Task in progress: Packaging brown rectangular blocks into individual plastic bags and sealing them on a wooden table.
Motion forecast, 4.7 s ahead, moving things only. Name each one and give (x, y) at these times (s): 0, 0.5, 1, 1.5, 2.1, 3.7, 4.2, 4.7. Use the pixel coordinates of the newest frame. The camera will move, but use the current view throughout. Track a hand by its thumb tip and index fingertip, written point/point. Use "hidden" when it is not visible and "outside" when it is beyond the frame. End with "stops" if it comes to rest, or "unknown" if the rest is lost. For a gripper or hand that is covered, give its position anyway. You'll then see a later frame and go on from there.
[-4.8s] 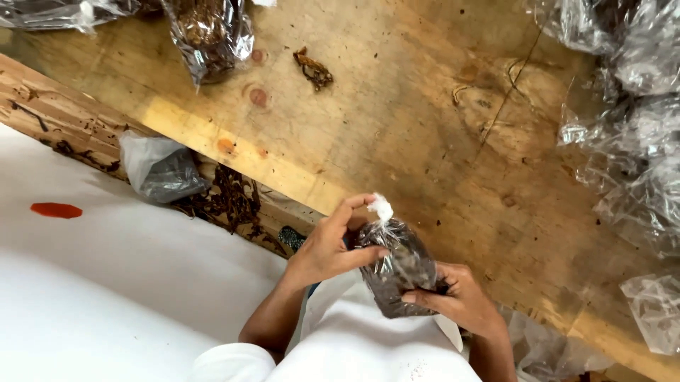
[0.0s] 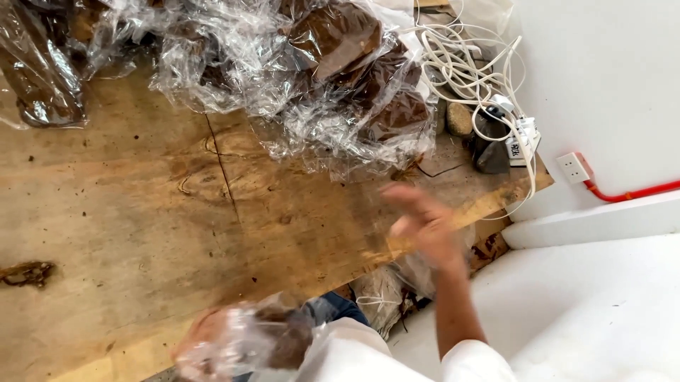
brown block in clear plastic bag: (278, 337) (273, 314) (266, 287) (233, 303) (306, 232) (293, 232) (305, 237) (305, 248)
left hand: (243, 324)/(246, 307) (145, 288)/(136, 279) (262, 314)/(230, 289) (237, 329)/(209, 309) (272, 342)/(221, 281) unknown
right hand: (387, 233)/(387, 198) (270, 319)/(266, 287) (289, 240)/(283, 231) (366, 207)/(347, 202) (311, 266)/(284, 215) (242, 298)/(250, 286) (259, 305)/(241, 302) (240, 312)/(256, 312)

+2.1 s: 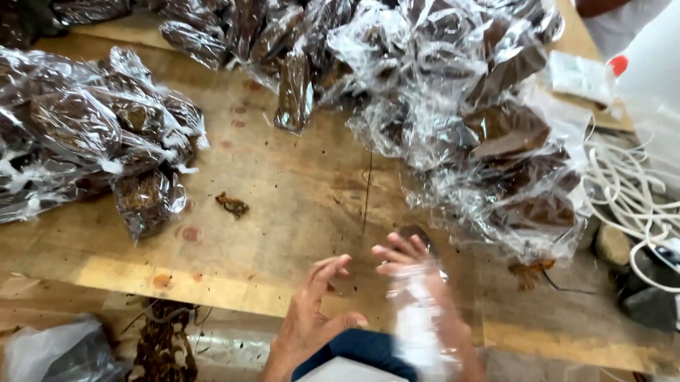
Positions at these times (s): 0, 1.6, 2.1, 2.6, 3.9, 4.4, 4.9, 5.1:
brown block in clear plastic bag: (416, 260) (395, 264) (405, 272) (406, 277) (407, 279) (406, 283) (404, 290) (405, 289)
right hand: (409, 289)/(404, 239) (334, 294)/(342, 290) (345, 306)/(332, 297) (339, 295)/(348, 304) (340, 299)/(335, 296) (354, 294)/(349, 284) (350, 303)/(349, 302) (342, 304)/(351, 309)

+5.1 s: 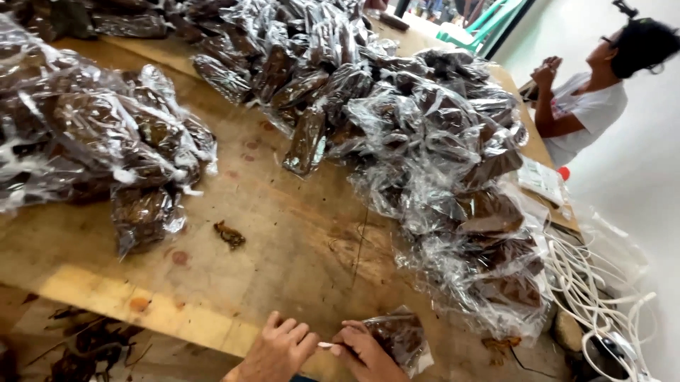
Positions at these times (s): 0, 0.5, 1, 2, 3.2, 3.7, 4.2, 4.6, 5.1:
brown block in clear plastic bag: (393, 336) (383, 310) outside (357, 307) (330, 331) (349, 347) (103, 124) hidden hidden
left hand: (319, 338)/(305, 348) (343, 306)/(351, 323) (376, 339)/(391, 341) (370, 303)/(364, 298) (304, 282)/(304, 283) (327, 332)/(333, 315) (87, 174)/outside (289, 303)/(292, 287) (322, 367)/(324, 361)
right hand: (331, 344)/(336, 352) (375, 289)/(374, 283) (401, 365)/(385, 363) (375, 298)/(376, 290) (327, 349)/(327, 330) (354, 353)/(356, 315) (404, 334)/(407, 318) (405, 342)/(407, 328) (500, 332)/(525, 338)

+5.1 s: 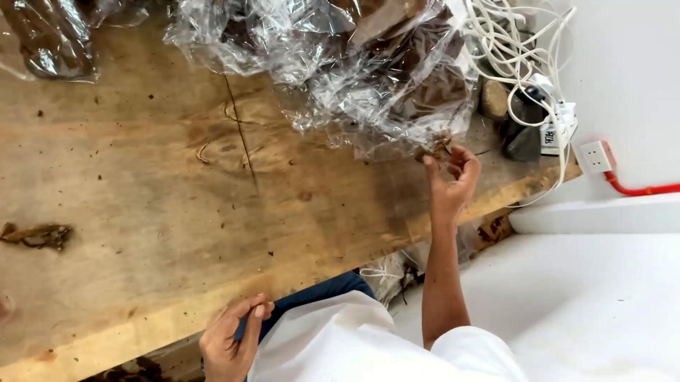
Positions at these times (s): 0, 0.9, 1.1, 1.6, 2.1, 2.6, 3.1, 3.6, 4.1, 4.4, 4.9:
brown block in clear plastic bag: (427, 98) (356, 222) (344, 226) (360, 239) (363, 226) (284, 283) (268, 265) (246, 244) (254, 240) (250, 247) (269, 235)
left hand: (260, 307)/(263, 295) (277, 296)/(261, 269) (284, 267)/(270, 248) (294, 248)/(302, 243) (335, 324)/(269, 242) (280, 272)/(277, 246) (259, 271)/(249, 259) (270, 264)/(244, 221) (270, 252)/(246, 219) (283, 266)/(243, 223) (262, 263)/(234, 254)
right hand: (428, 158)/(455, 148) (315, 282)/(314, 243) (351, 208)/(342, 189) (326, 234)/(318, 201) (359, 205)/(348, 199) (328, 237)/(305, 224) (344, 286)/(351, 192) (334, 196)/(332, 196) (330, 210)/(344, 196) (396, 186)/(398, 198) (312, 255)/(304, 240)

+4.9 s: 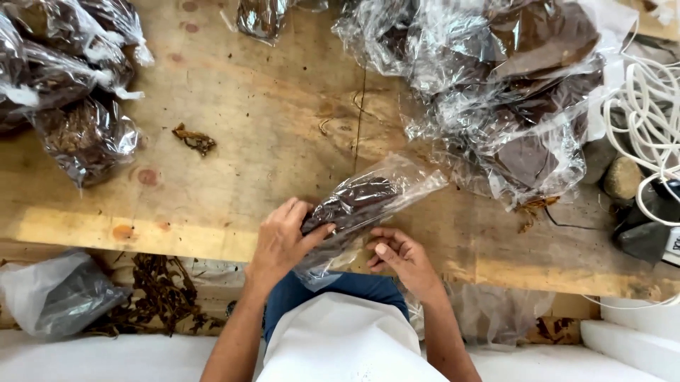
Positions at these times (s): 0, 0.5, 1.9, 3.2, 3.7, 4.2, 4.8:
brown block in clear plastic bag: (351, 210) (378, 217) (382, 253) (415, 222) (414, 229) (414, 230) (419, 232)
left hand: (334, 232)/(314, 215) (342, 273)/(320, 190) (358, 258)/(356, 210) (305, 234)/(310, 238) (340, 250)/(346, 223) (304, 254)/(313, 242) (329, 236)/(313, 242)
right hand: (377, 246)/(373, 232) (381, 225)/(375, 206) (456, 246)/(405, 271) (336, 252)/(347, 245) (329, 244)/(326, 236) (331, 248)/(337, 248) (342, 240)/(358, 250)

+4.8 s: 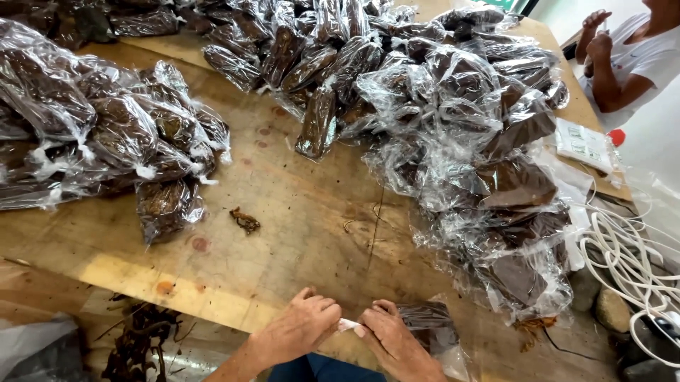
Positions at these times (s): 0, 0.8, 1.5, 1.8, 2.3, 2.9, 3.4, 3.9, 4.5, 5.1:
brown block in clear plastic bag: (425, 327) (402, 270) (370, 354) (397, 300) (374, 307) (336, 280) (334, 276) (375, 307) (383, 317) (361, 299)
left hand: (343, 320)/(327, 325) (360, 307)/(364, 302) (395, 309)/(397, 305) (387, 271)/(403, 268) (394, 285)/(397, 276) (383, 280)/(384, 278) (382, 282)/(387, 277) (370, 293)/(374, 289) (374, 322)/(389, 277) (343, 298)/(347, 274)
right hand: (355, 324)/(368, 339) (396, 286)/(391, 272) (393, 329)/(389, 334) (409, 276)/(414, 271) (399, 270)/(392, 264) (390, 282)/(386, 279) (395, 285)/(392, 285) (367, 333)/(397, 257) (365, 333)/(377, 285) (355, 305)/(356, 271)

